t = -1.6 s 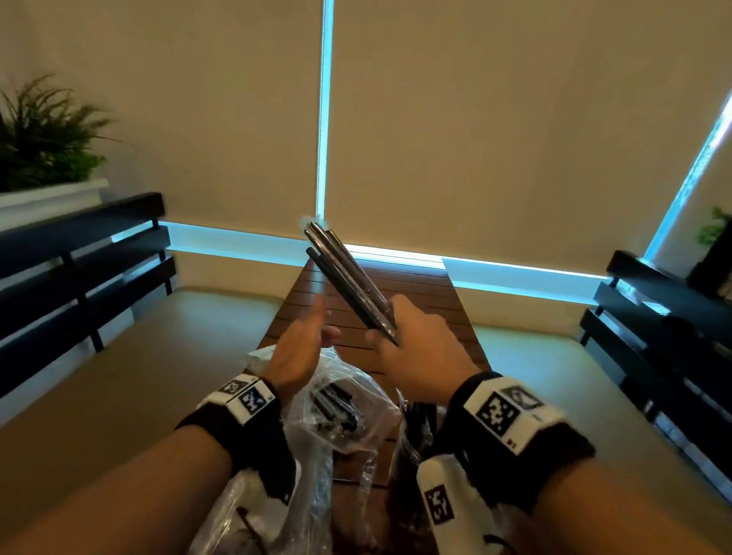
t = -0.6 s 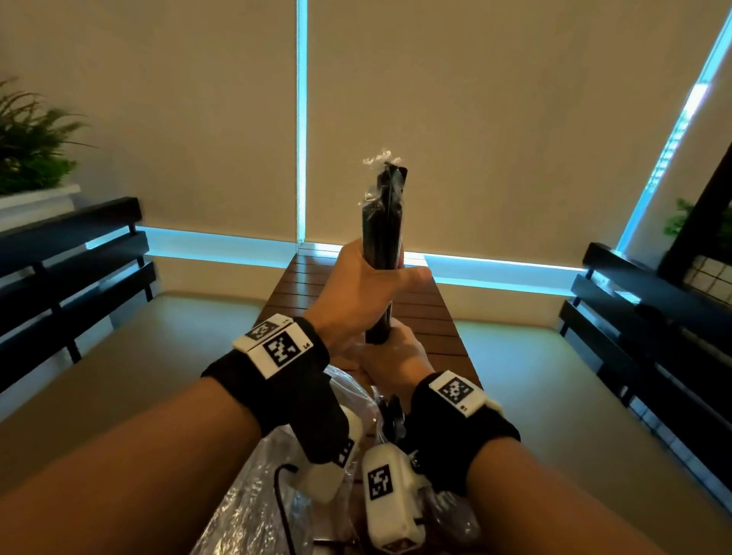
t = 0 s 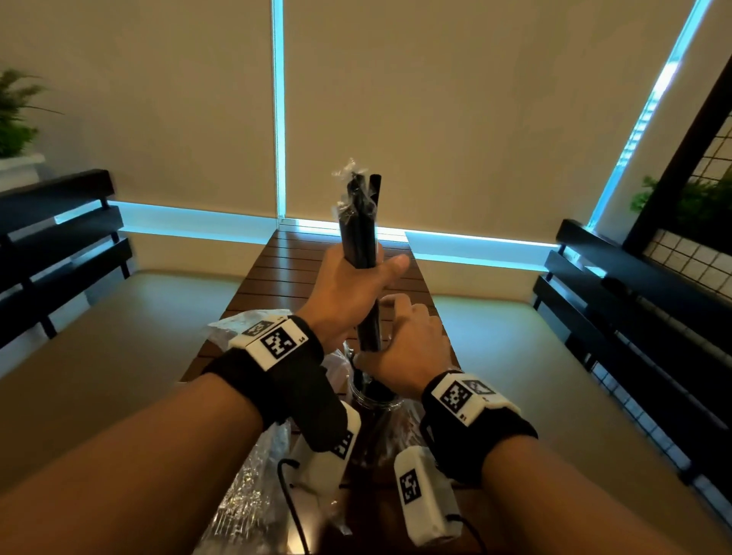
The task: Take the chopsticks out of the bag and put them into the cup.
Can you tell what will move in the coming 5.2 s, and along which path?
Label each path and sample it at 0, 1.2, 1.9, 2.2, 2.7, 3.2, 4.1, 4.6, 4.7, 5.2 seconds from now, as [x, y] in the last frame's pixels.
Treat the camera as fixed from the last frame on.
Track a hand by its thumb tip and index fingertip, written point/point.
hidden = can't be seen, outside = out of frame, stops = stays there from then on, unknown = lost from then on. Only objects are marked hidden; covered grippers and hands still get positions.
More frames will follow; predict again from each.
bundle of wrapped black chopsticks: [363, 261] [398, 321] [391, 321] [389, 318] [381, 364] [380, 364] hidden hidden hidden hidden
left hand: [404, 258]/[378, 274] [442, 338]/[401, 327] [421, 342]/[399, 249] [429, 323]/[391, 219] [396, 351]/[392, 340] [382, 329]/[380, 304] [365, 354]/[366, 304] [373, 404]/[368, 324] [374, 400]/[357, 314] [360, 391]/[333, 311]
right hand: [356, 352]/[384, 301] [361, 367]/[369, 351] [356, 379]/[378, 356] [361, 378]/[376, 347] [363, 389]/[382, 338] [351, 385]/[384, 315] [353, 370]/[368, 342] [360, 359]/[368, 336] [360, 357]/[368, 333] [341, 342]/[363, 293]

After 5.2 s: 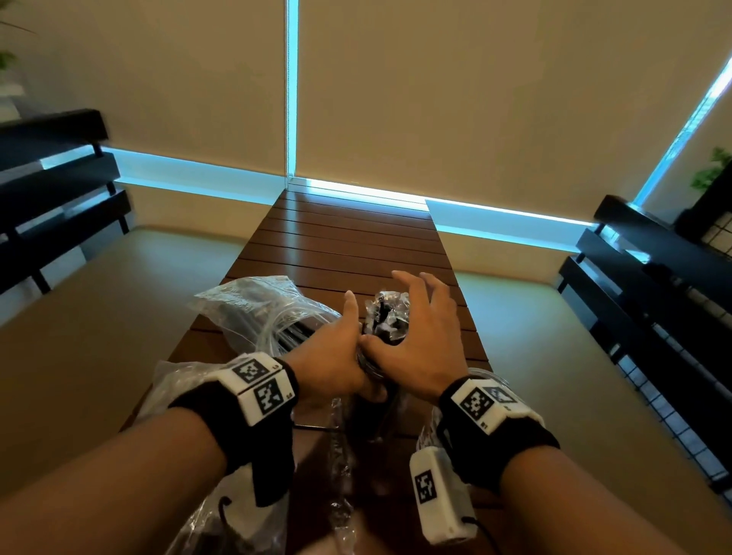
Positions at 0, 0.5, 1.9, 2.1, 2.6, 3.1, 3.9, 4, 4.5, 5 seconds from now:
bundle of black chopsticks: hidden hidden hidden hidden [288, 341] [336, 320] [318, 220] [319, 226] [314, 247] [323, 303]
clear plastic chopstick bag: [270, 317] [263, 317] [246, 322] [258, 320] [260, 317] [263, 321] [258, 358] stops
left hand: [379, 393]/[350, 290] [272, 334]/[267, 311] [251, 370]/[244, 321] [254, 357]/[258, 320] [274, 336]/[267, 319] [288, 321]/[277, 332] [306, 153]/[346, 202] [338, 173]/[344, 196] [353, 210]/[342, 221] [372, 292]/[369, 278]
right hand: [361, 336]/[390, 272] [300, 338]/[306, 335] [262, 356]/[263, 374] [272, 340]/[268, 360] [302, 359]/[318, 357] [354, 339]/[368, 347] [338, 282]/[350, 299] [331, 292]/[343, 301] [288, 350]/[318, 309] [365, 229]/[359, 234]

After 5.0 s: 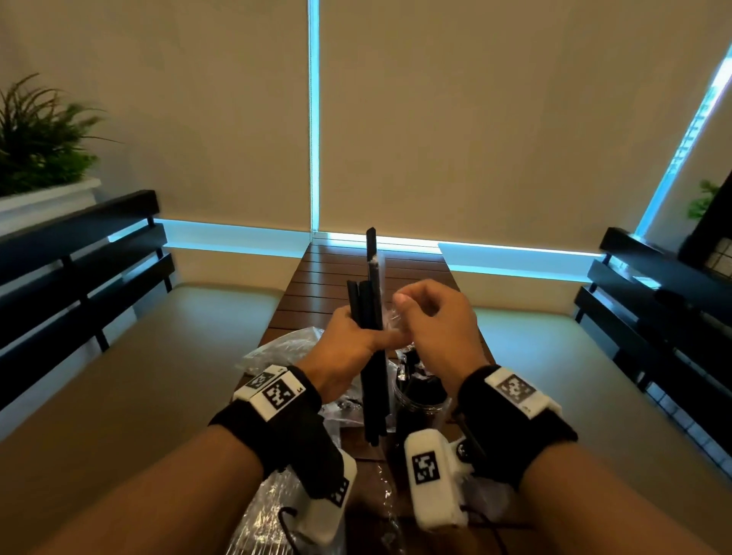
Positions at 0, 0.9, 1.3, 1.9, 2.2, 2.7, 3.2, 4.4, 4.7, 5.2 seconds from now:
bundle of black chopsticks: [373, 349] [326, 297] [345, 308] [362, 288] [371, 312] [383, 308] [393, 301] [378, 301] [367, 304] [368, 313]
small clear plastic wrapper: [391, 323] hidden hidden hidden [415, 527] stops
left hand: [407, 339]/[406, 329] [342, 254]/[342, 260] [379, 276]/[364, 292] [401, 288]/[375, 298] [388, 326]/[366, 328] [425, 299]/[399, 305] [424, 285]/[404, 298] [394, 266]/[381, 270] [380, 268]/[372, 272] [384, 276]/[372, 279]
right hand: [400, 293]/[395, 297] [416, 414]/[413, 409] [358, 391]/[376, 348] [355, 379]/[358, 360] [447, 206]/[420, 192] [448, 281]/[445, 251] [386, 392]/[433, 338] [398, 369]/[430, 350] [390, 364]/[433, 345] [416, 360]/[433, 354]

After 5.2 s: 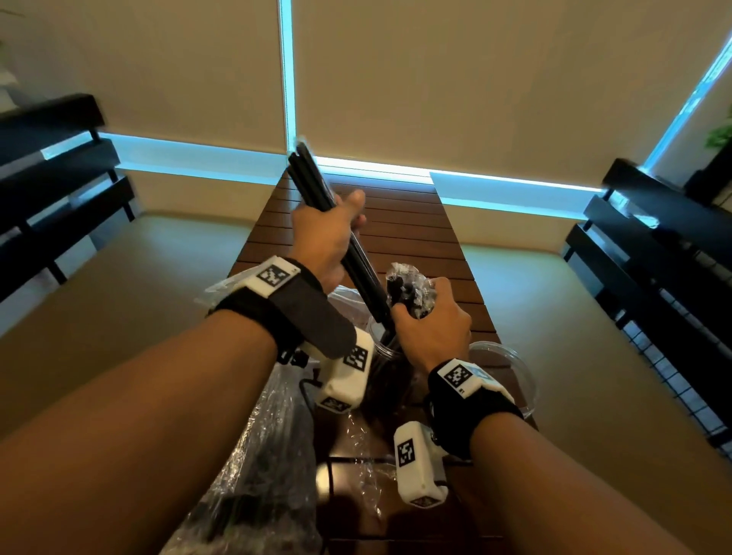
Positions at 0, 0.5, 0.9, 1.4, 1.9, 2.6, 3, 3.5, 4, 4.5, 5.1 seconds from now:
bundle of black chopsticks: [343, 243] [382, 289] [385, 280] [388, 294] hidden hidden hidden hidden hidden hidden hidden
clear plastic chopstick bag: [326, 306] [326, 306] [326, 306] [326, 306] [326, 306] [290, 313] [259, 296] [257, 299] [266, 294] [262, 291] [266, 299]
left hand: [363, 196]/[348, 200] [416, 280]/[403, 289] [433, 265]/[380, 205] [410, 257]/[395, 252] [414, 282]/[412, 275] [343, 300]/[305, 260] [281, 290]/[274, 275] [271, 319]/[271, 297] [266, 327]/[276, 294] [271, 320]/[269, 298] [277, 317]/[276, 300]
right hand: [399, 299]/[419, 293] [371, 321]/[404, 279] [374, 320]/[407, 286] [379, 322]/[408, 287] [382, 334]/[406, 276] [346, 281]/[410, 216] [307, 319]/[302, 317] [290, 328]/[290, 337] [272, 340]/[268, 339] [291, 324]/[291, 336] [326, 340]/[334, 351]

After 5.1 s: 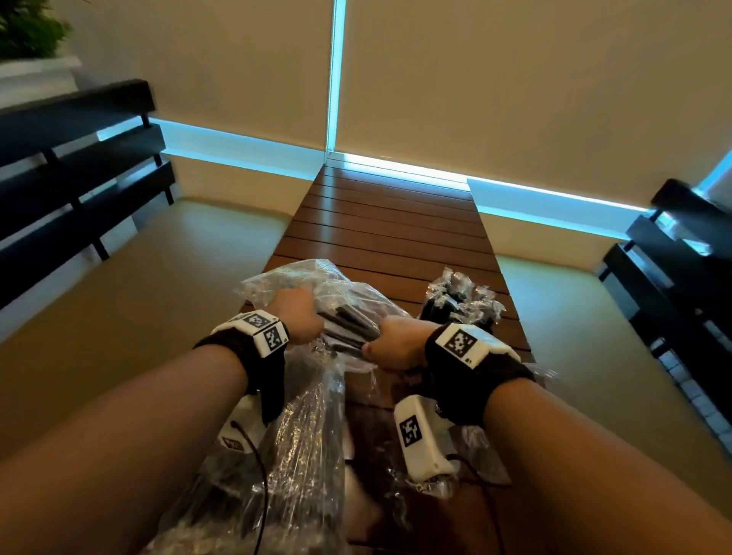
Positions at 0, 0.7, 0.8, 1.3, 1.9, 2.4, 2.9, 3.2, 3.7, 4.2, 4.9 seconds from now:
bundle of wrapped black chopsticks: [355, 328] [418, 220] [394, 212] [366, 172] [404, 182] [448, 226] [441, 235] [430, 249] [405, 252] [393, 242] [426, 269]
clear plastic chopstick bag: [324, 303] [338, 291] stops
left hand: [317, 317]/[317, 299] [366, 242]/[366, 250] [359, 167]/[396, 212] [425, 123]/[392, 137] [447, 200]/[406, 205] [464, 253]/[460, 255] [492, 217]/[458, 233] [467, 218]/[446, 222] [438, 220]/[416, 222] [413, 213]/[407, 210] [457, 247]/[444, 257]
right hand: [368, 346]/[374, 357] [429, 264]/[436, 269] [412, 266]/[420, 260] [330, 300]/[370, 277] [412, 268]/[392, 230] [504, 124]/[444, 131] [428, 362]/[482, 285] [438, 341]/[475, 296] [435, 340]/[470, 297] [424, 326]/[471, 295] [426, 334]/[463, 296]

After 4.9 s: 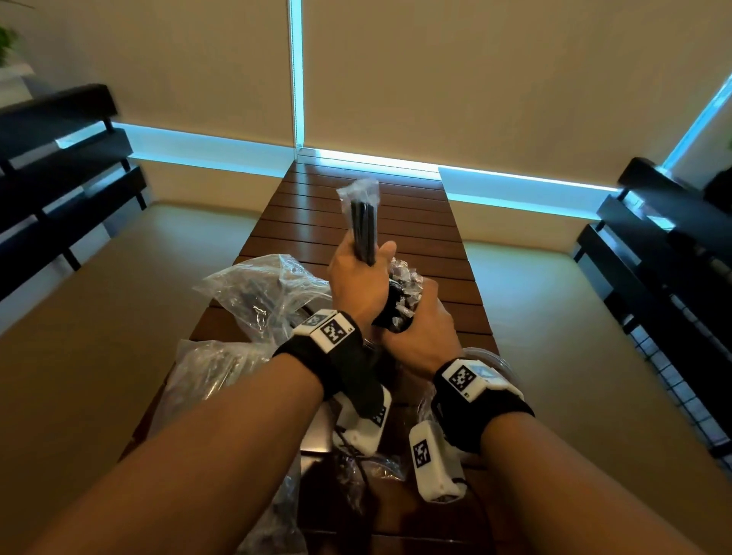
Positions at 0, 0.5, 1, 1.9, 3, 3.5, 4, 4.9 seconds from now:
bundle of wrapped black chopsticks: [365, 263] [380, 275] hidden hidden hidden hidden hidden hidden
clear plastic chopstick bag: [272, 295] [272, 295] [272, 295] [272, 295] [242, 293] [245, 291] [246, 280] [251, 279]
left hand: [394, 239]/[380, 251] [431, 278]/[375, 228] [408, 288]/[404, 266] [337, 239]/[332, 244] [259, 335]/[247, 309] [249, 335]/[251, 334] [270, 343]/[274, 325] [254, 312]/[249, 319]
right hand: [369, 325]/[407, 287] [365, 328]/[405, 285] [374, 326]/[406, 284] [359, 296]/[368, 270] [258, 324]/[273, 325] [264, 343]/[274, 335] [269, 327]/[278, 328] [347, 280]/[359, 292]

